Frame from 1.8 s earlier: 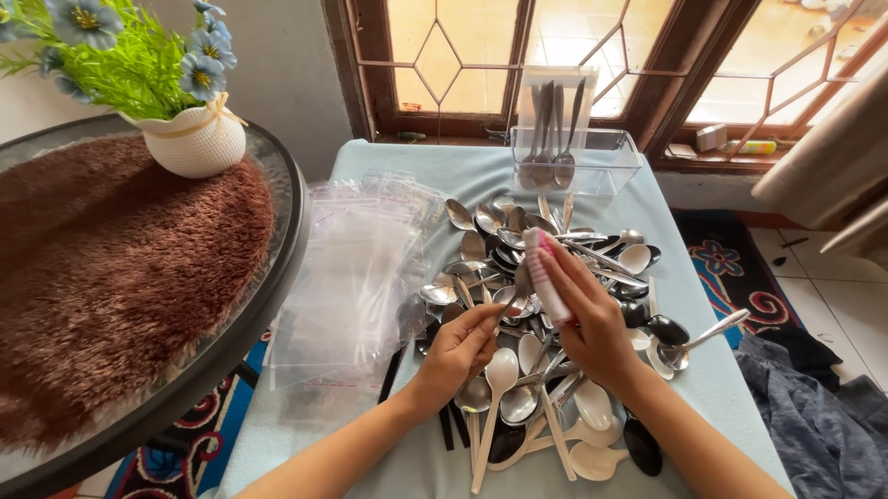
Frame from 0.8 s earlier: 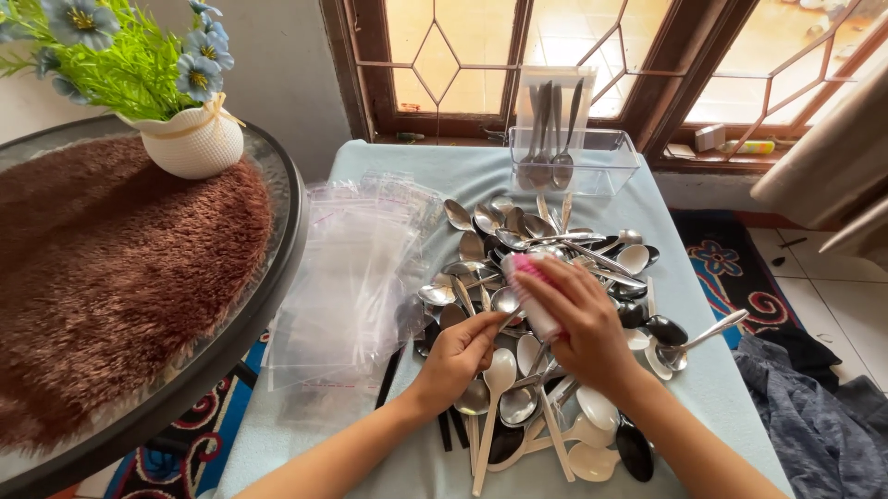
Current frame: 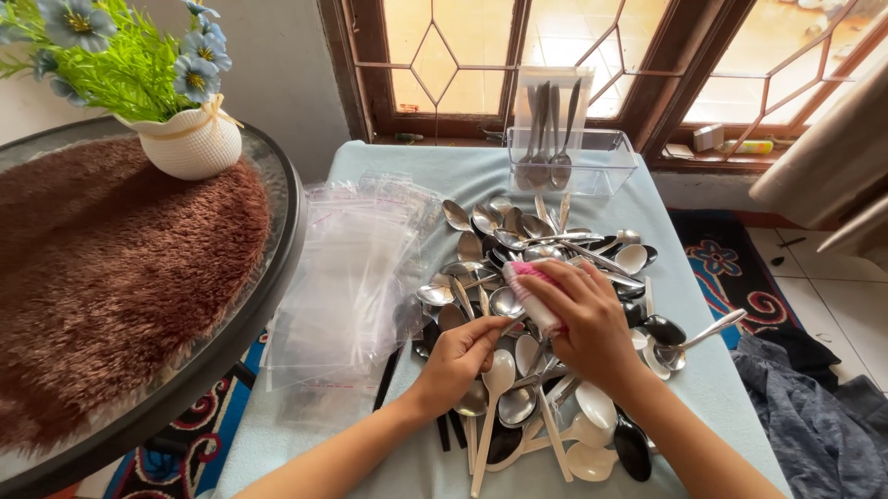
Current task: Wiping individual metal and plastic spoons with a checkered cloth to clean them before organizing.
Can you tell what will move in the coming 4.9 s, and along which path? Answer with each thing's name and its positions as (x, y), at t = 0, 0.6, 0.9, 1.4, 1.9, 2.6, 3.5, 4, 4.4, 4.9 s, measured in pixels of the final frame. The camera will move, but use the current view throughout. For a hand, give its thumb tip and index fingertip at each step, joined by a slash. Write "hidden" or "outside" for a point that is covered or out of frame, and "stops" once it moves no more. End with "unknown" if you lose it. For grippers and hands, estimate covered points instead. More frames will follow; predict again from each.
pink and white checkered cloth: (530, 294) (543, 285) (516, 294) (518, 287) (519, 289) (478, 336) (470, 354) (470, 373) (473, 373) (472, 366)
metal spoon: (509, 320) (510, 317) (486, 304) (484, 305) (480, 315) (501, 283) (498, 283) (497, 282) (498, 282) (493, 276)
left hand: (496, 333)/(515, 322) (490, 327)/(509, 317) (474, 313)/(489, 303) (477, 313)/(496, 303) (462, 293)/(498, 297) (432, 280)/(498, 294) (425, 281)/(502, 287) (428, 283)/(502, 285) (428, 283)/(503, 286) (425, 280)/(496, 281)
right hand: (550, 316)/(522, 278) (565, 310)/(530, 267) (523, 322)/(505, 290) (524, 319)/(502, 286) (523, 324)/(499, 286) (491, 366)/(449, 338) (479, 387)/(446, 360) (483, 400)/(443, 383) (479, 397)/(444, 379) (483, 393)/(446, 376)

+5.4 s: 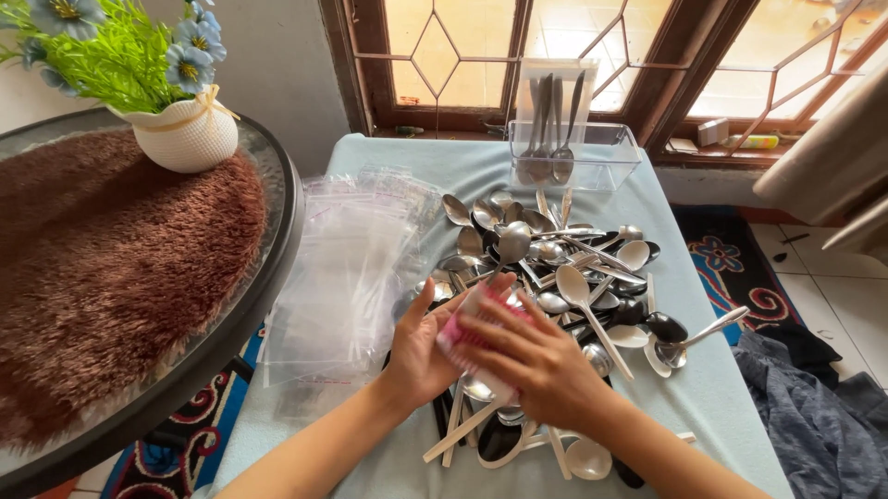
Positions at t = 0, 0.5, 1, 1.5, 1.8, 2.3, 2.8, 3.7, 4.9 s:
pink and white checkered cloth: (480, 337) (488, 322) (518, 295) (542, 273) (530, 283) (531, 285) (588, 243) (705, 275) (610, 234)
metal spoon: (499, 269) (506, 265) (481, 310) (508, 293) (504, 303) (504, 308) (516, 293) (506, 285) (498, 280)
left hand: (431, 280)/(505, 281) (435, 282)/(500, 285) (485, 312)/(511, 289) (492, 319)/(516, 288) (491, 322)/(513, 299) (491, 327)/(517, 299) (479, 309)/(515, 301) (475, 307)/(508, 292) (467, 300)/(496, 274)
right hand: (482, 379)/(457, 345) (501, 356)/(467, 330) (518, 330)/(491, 302) (564, 299)/(524, 261) (558, 307)/(515, 276) (538, 306)/(524, 273) (608, 276)/(593, 222) (717, 258)/(694, 283) (600, 260)/(610, 230)

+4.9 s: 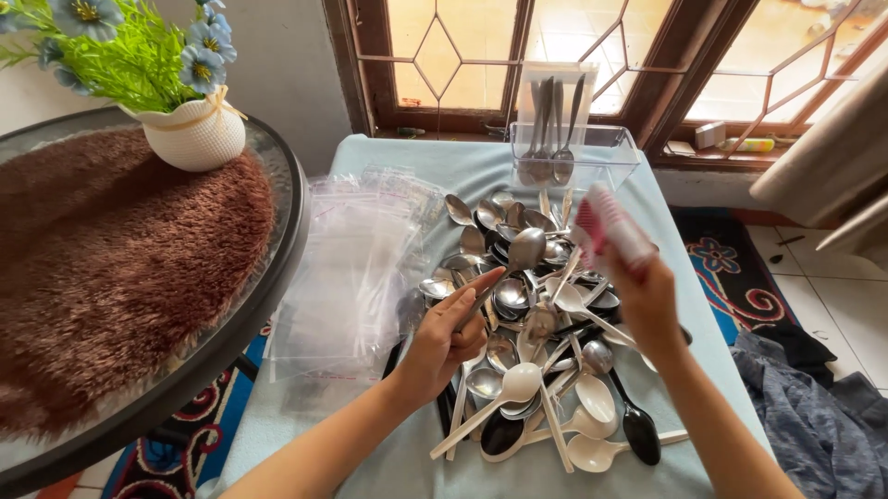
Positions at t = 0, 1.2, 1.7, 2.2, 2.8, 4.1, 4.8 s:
pink and white checkered cloth: (610, 233) (522, 281) (531, 285) (540, 271) (529, 276) (510, 291) (479, 343)
metal spoon: (501, 277) (483, 295) (507, 304) (505, 284) (494, 301) (477, 322) (497, 271)
left hand: (470, 297)/(499, 271) (473, 301)/(501, 276) (495, 320)/(520, 295) (470, 298)/(505, 284) (471, 292)/(511, 285) (430, 273)/(503, 276) (429, 277)/(501, 272)
right hand: (600, 258)/(610, 229) (542, 309)/(505, 278) (556, 299)/(521, 271) (562, 297)/(529, 263) (547, 302)/(510, 277) (524, 324)/(482, 308) (497, 364)/(457, 360)

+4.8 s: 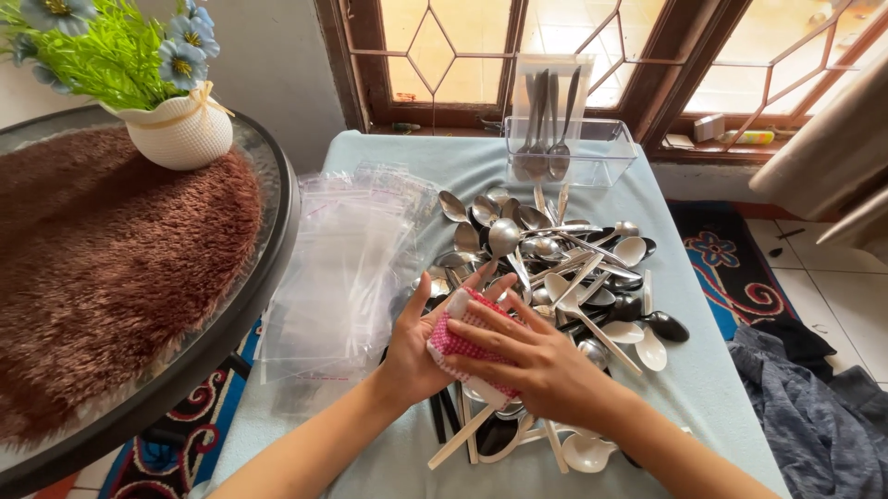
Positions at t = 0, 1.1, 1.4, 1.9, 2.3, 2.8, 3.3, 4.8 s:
pink and white checkered cloth: (472, 342) (522, 276) (522, 292) (513, 286) (597, 236) (536, 268) (513, 285) (496, 306)
metal spoon: (490, 269) (489, 302) (482, 321) (466, 306) (498, 275) (491, 302) (486, 307) (507, 261)
left hand: (420, 276)/(494, 270) (476, 308)/(504, 288) (474, 308)/(509, 302) (455, 293)/(493, 283) (469, 298)/(490, 289) (484, 323)/(500, 303) (488, 321)/(506, 299) (483, 319)/(500, 304)
right hand: (490, 364)/(449, 360) (548, 303)/(506, 278) (540, 311)/(498, 295) (531, 309)/(492, 297) (612, 268)/(592, 218) (550, 295)/(515, 256) (526, 314)/(494, 279) (511, 327)/(479, 294)

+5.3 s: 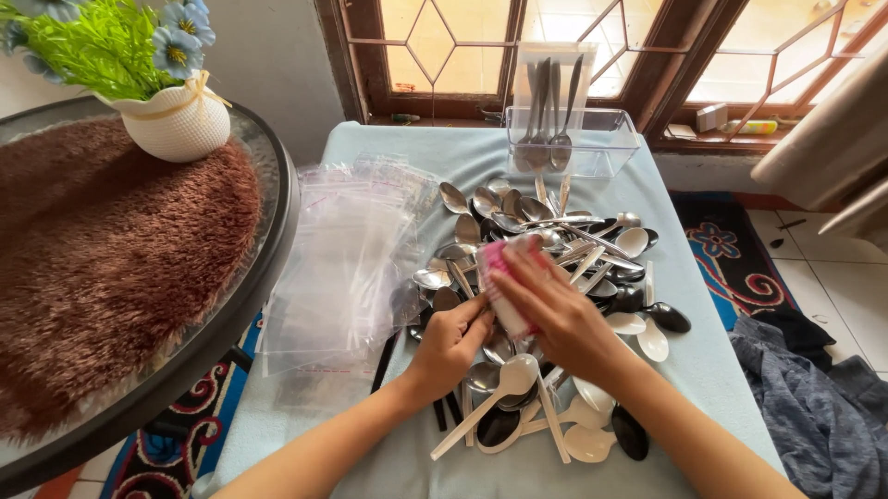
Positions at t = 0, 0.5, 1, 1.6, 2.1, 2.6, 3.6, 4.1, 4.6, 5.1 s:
pink and white checkered cloth: (509, 281) (532, 261) (530, 262) (501, 292) (496, 290) (502, 289) (478, 307) (472, 327) (477, 319) (484, 299)
metal spoon: (484, 304) (497, 295) (496, 286) (511, 241) (492, 271) (490, 271) (495, 250) stops
left hand: (491, 317)/(508, 301) (490, 310)/(510, 291) (487, 304)/(503, 282) (473, 291)/(494, 273) (430, 269)/(492, 275) (432, 269)/(497, 264) (425, 269)/(493, 264) (427, 269)/(498, 267) (431, 269)/(504, 269) (438, 276)/(495, 270)
right hand: (527, 302)/(490, 274) (536, 293)/(508, 258) (539, 294)/(511, 261) (518, 316)/(476, 287) (514, 315)/(471, 295) (506, 325)/(477, 294) (496, 333)/(454, 322) (491, 346)/(447, 336) (491, 346)/(455, 326) (514, 321)/(468, 303)

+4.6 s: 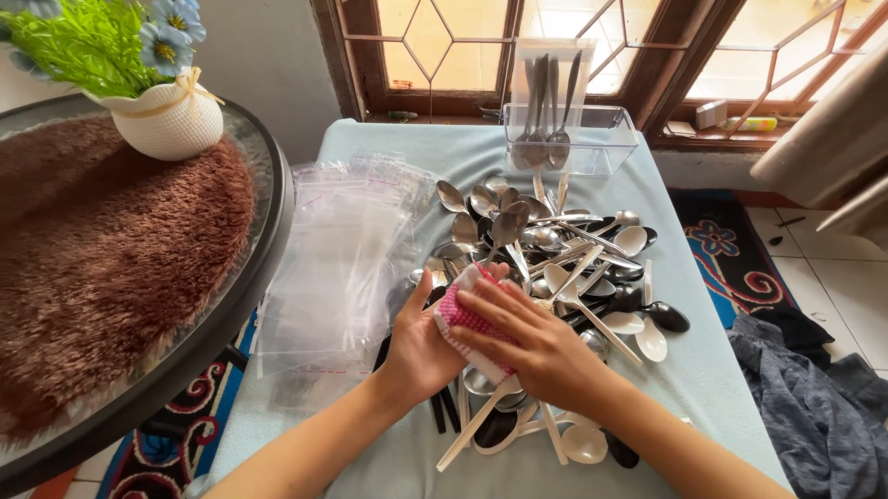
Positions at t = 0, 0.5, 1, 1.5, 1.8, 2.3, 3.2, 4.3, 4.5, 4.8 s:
pink and white checkered cloth: (475, 320) (481, 300) (528, 260) (550, 244) (530, 266) (532, 264) (529, 265) (522, 270) (509, 283) (534, 264)
metal spoon: (493, 254) (493, 248) (496, 301) (505, 288) (491, 290) (496, 293) (493, 296) (485, 290) (480, 297) (494, 295)
left hand: (427, 270)/(502, 269) (435, 276)/(492, 270) (499, 325)/(517, 292) (490, 315)/(513, 288) (485, 310)/(505, 281) (492, 317)/(509, 284) (492, 317)/(509, 286) (484, 313)/(502, 278) (485, 314)/(506, 284) (492, 321)/(510, 286)
right hand: (488, 347)/(452, 328) (512, 322)/(464, 305) (546, 288)/(503, 261) (569, 278)/(529, 242) (547, 299)/(503, 262) (540, 295)/(502, 256) (536, 303)/(501, 264) (533, 306)/(503, 266) (517, 315)/(487, 279) (531, 300)/(505, 261)

